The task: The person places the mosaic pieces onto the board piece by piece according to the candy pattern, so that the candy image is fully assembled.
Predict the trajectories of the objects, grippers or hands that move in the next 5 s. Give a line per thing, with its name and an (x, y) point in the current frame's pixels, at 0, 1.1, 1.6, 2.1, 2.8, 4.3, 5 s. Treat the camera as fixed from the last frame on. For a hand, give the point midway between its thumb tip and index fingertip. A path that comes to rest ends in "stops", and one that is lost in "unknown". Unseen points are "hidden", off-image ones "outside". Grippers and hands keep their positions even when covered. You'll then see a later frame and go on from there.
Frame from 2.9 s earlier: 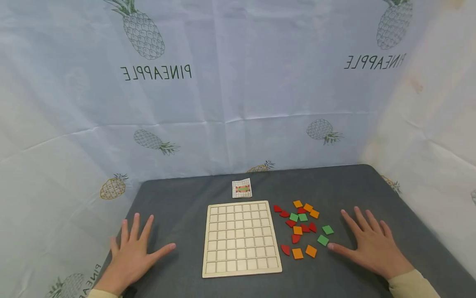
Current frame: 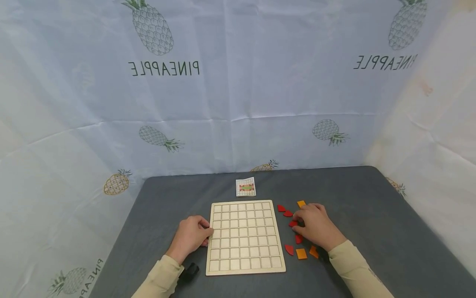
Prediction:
red quarter-circle tile: (294, 223) (270, 221) stops
orange square tile: hidden hidden hidden hidden hidden (311, 213) (275, 229)
right hand: (294, 230) (271, 225) (269, 225) (270, 225) (305, 215) (313, 220) (277, 234)

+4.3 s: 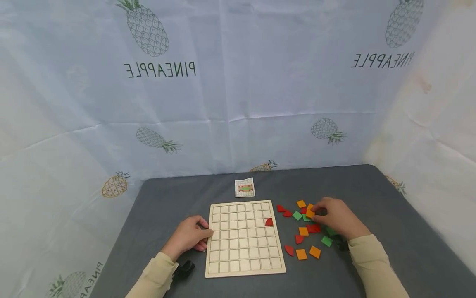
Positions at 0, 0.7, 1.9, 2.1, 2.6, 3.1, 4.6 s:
orange square tile: (310, 213) (274, 229) (270, 231) stops
right hand: (313, 220) (277, 235) (272, 235) (272, 235) (277, 231) (309, 232) (313, 233)

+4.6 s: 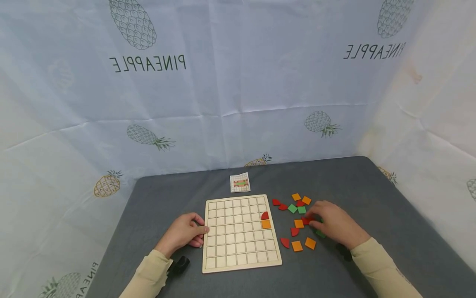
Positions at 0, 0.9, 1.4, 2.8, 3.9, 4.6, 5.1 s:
red quarter-circle tile: (300, 204) (301, 204) (304, 207) (268, 231) stops
right hand: (309, 226) (302, 208) (306, 212) (272, 237) (271, 238) (271, 237) (278, 211)

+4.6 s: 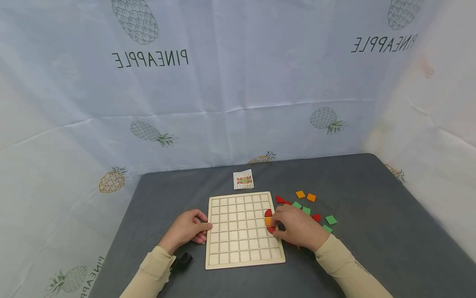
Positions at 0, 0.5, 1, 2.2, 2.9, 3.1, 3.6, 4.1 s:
red quarter-circle tile: (280, 199) (280, 199) (279, 198) (259, 212) stops
right hand: (275, 235) (282, 209) (278, 202) (258, 218) (259, 219) (259, 220) (265, 217) (313, 221)

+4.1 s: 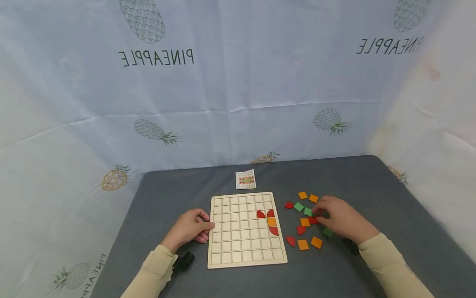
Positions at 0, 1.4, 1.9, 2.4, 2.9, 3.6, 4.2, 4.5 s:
green square tile: hidden (284, 213) (263, 222) stops
right hand: (315, 222) (286, 218) (266, 226) (265, 227) (265, 226) (305, 231) (300, 235) (294, 234)

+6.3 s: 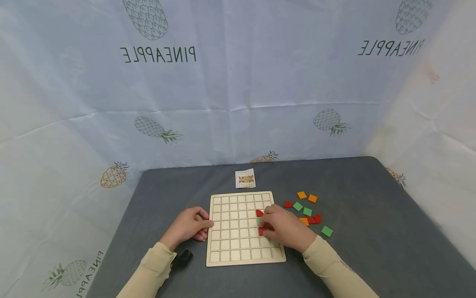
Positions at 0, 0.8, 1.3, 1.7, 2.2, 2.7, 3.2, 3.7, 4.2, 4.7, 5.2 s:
green square tile: (327, 231) (328, 231) (328, 231) (323, 227) (273, 212) (253, 221) stops
right hand: (262, 235) (308, 233) (326, 238) (323, 235) (273, 219) (252, 227) (252, 227) (253, 226) (298, 209) (305, 211) (307, 211)

